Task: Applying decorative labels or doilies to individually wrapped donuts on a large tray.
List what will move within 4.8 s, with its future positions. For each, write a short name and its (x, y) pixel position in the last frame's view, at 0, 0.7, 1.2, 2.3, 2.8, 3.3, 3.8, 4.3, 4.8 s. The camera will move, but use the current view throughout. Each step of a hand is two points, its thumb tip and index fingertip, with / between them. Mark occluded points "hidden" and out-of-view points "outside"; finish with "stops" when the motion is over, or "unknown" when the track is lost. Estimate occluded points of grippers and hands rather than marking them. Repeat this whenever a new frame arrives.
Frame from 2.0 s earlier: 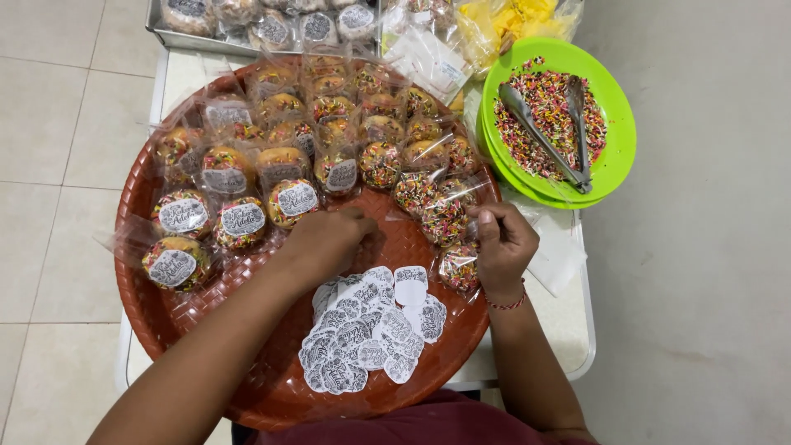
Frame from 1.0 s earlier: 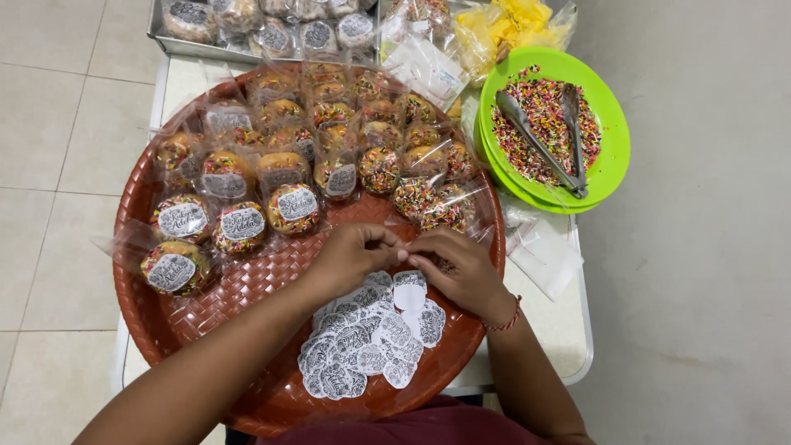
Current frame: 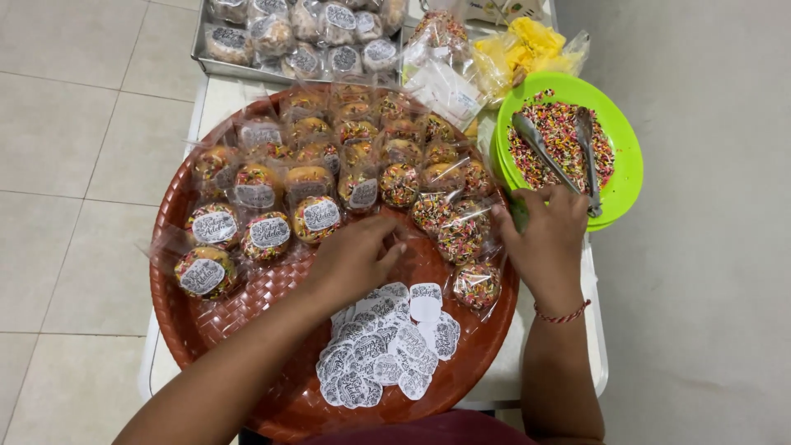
wrapped sprinkle donut: (460, 240) (427, 262) (391, 205) (387, 235) (393, 269) (400, 268) (403, 261) stops
white printed label: (425, 293) (425, 293) (422, 296) (433, 270) (430, 237) (421, 250) (414, 247) (414, 256) (413, 257)
left hand: (401, 252)/(400, 246) (424, 286)/(425, 245) (376, 223)/(379, 188) (377, 248)/(384, 228) (391, 275)/(393, 251) (403, 278)/(399, 261) (398, 271)/(399, 250) (400, 269)/(415, 231) (398, 270)/(409, 230)
right hand: (498, 209)/(517, 198) (453, 252)/(446, 251) (428, 314)/(422, 292) (432, 256)/(424, 253) (442, 237)/(442, 216) (449, 227)/(430, 232) (437, 238)/(426, 226) (430, 249)/(424, 239) (428, 248)/(420, 236)

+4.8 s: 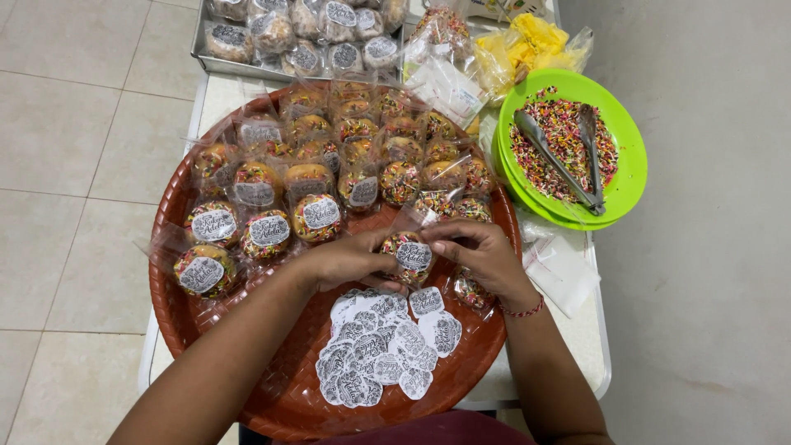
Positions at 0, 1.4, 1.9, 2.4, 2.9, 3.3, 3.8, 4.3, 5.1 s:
wrapped sprinkle donut: (405, 258) (343, 216) (379, 214) (374, 215) (382, 225) stops
white printed label: (414, 256) (353, 229) (379, 220) (373, 220) (384, 225) stops
left hand: (399, 269)/(411, 230) (344, 229)/(346, 194) (368, 239)/(362, 212) (362, 233)/(347, 203) (363, 241)/(341, 182) (360, 218)/(351, 209) (369, 229)/(361, 222) (376, 234)/(376, 223) (376, 237)/(375, 224)
right hand: (429, 247)/(421, 235) (456, 223)/(442, 216) (446, 225)/(436, 221) (445, 224)/(437, 221) (456, 216)/(453, 208) (459, 216)/(452, 208) (406, 315)/(396, 286) (389, 323)/(387, 291) (394, 304)/(396, 298)

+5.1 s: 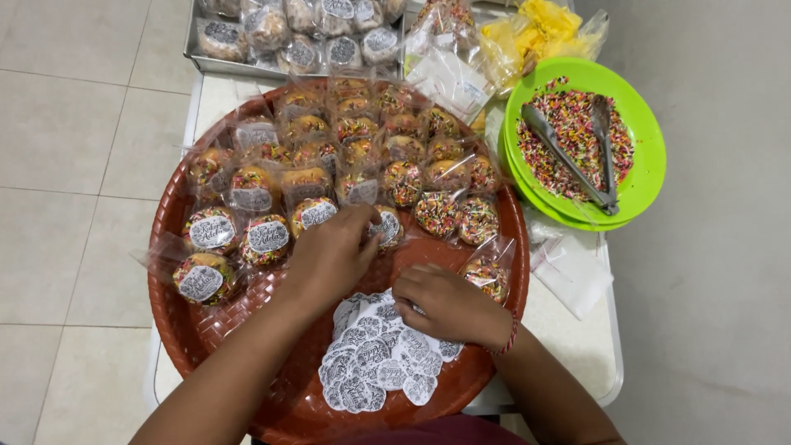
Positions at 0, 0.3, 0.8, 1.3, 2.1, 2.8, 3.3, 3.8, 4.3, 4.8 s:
wrapped sprinkle donut: (402, 183) (402, 183) (402, 183) (411, 187) (400, 241) (398, 254) (415, 222) (390, 262) stops
white printed label: hidden hidden (407, 335) (407, 331) hidden hidden hidden (433, 208) (424, 228) (414, 244)
left hand: (377, 240)/(377, 227) (382, 244)/(381, 228) (407, 217)/(396, 192) (389, 164)/(406, 158) (387, 226)/(396, 210) (397, 234)/(404, 226) (411, 251)/(394, 209) (384, 272)/(379, 258) (388, 268)/(390, 249) (388, 279)/(400, 241)
right hand: (397, 308)/(399, 302) (396, 315)/(405, 314) (388, 325)/(392, 322) (390, 323)/(397, 324) (422, 252)/(426, 242) (402, 269)/(415, 258) (428, 243)/(426, 222) (444, 220)/(436, 213) (433, 233)/(444, 208) (429, 237)/(432, 225)

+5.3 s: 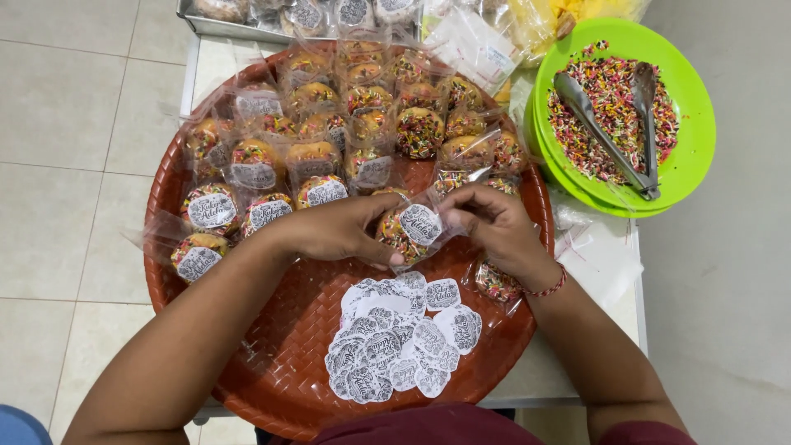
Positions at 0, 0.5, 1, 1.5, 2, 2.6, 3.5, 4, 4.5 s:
wrapped sprinkle donut: (405, 234) (405, 233) (406, 231) (406, 223) (406, 220) (406, 223) (427, 139) (436, 144) (425, 157)
wrapped sprinkle donut: (419, 132) (419, 132) (419, 132) (419, 132) (419, 132) (419, 132) (419, 132) (427, 128) (433, 125)
white printed label: (420, 224) (419, 233) (420, 228) (417, 223) (414, 224) (413, 227) (434, 175) (445, 149) (429, 156)
left hand: (400, 252)/(414, 213) (399, 252)/(414, 215) (403, 249)/(416, 211) (402, 244)/(415, 206) (405, 243)/(416, 204) (411, 235)/(419, 209) (418, 148)/(414, 118) (413, 150)/(414, 135) (427, 161)/(415, 114)
right hand: (449, 213)/(443, 206) (443, 222)/(440, 211) (445, 219)/(441, 209) (463, 198)/(440, 207) (487, 193)/(443, 212) (481, 197)/(441, 205) (419, 239)/(416, 235) (416, 243)/(420, 242) (416, 245)/(419, 244)

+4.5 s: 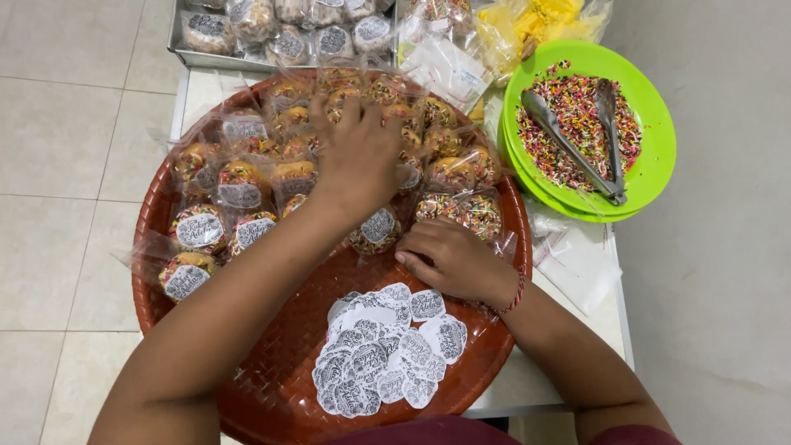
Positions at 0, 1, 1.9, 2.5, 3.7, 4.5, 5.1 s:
wrapped sprinkle donut: (405, 141) (422, 207) (370, 237) (361, 248) (355, 238) stops
white printed label: hidden hidden hidden hidden (376, 316) (398, 310) (386, 294)
left hand: (405, 176)/(392, 132) (424, 202)/(416, 179) (380, 243)/(388, 222) (379, 253)/(386, 230) (367, 245)/(377, 224) (367, 241)/(375, 221) (367, 238)/(376, 217)
right hand: (397, 256)/(401, 255) (430, 240)/(434, 179) (422, 237)/(409, 241) (382, 326)/(385, 300) (396, 311)/(387, 304) (401, 297)/(387, 293) (407, 306)/(389, 298)

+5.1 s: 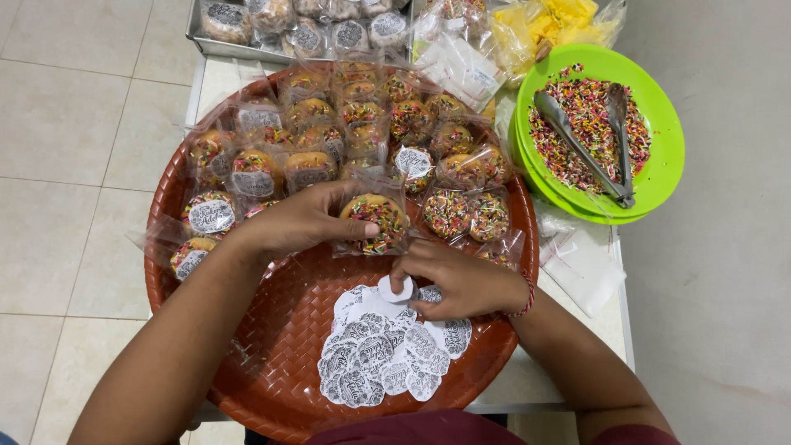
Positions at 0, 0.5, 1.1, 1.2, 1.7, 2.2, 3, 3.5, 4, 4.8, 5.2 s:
wrapped sprinkle donut: (373, 222) (372, 219) (371, 219) (371, 220) (370, 246) (386, 264) (392, 263) (392, 263) stops
white printed label: (395, 288) (406, 284) (409, 270) (409, 270) (427, 232) (433, 213) (409, 238) (404, 239) (404, 241) (404, 259) (404, 258)
left hand: (382, 231)/(389, 210) (382, 227)/(390, 205) (380, 227)/(386, 206) (382, 226)/(388, 207) (377, 264)/(387, 232) (388, 274)/(401, 248) (392, 266)/(406, 240) (390, 262)/(402, 238) (386, 274)/(404, 239) (385, 273)/(400, 234) (392, 273)/(407, 238)
right hand: (416, 301)/(398, 292) (404, 277)/(397, 274) (410, 256)/(394, 256) (412, 256)/(395, 256) (438, 239)/(442, 227) (441, 212)/(442, 204) (453, 218)/(416, 223) (445, 222)/(409, 206) (447, 219)/(419, 217) (438, 229)/(415, 242) (448, 220)/(428, 241)

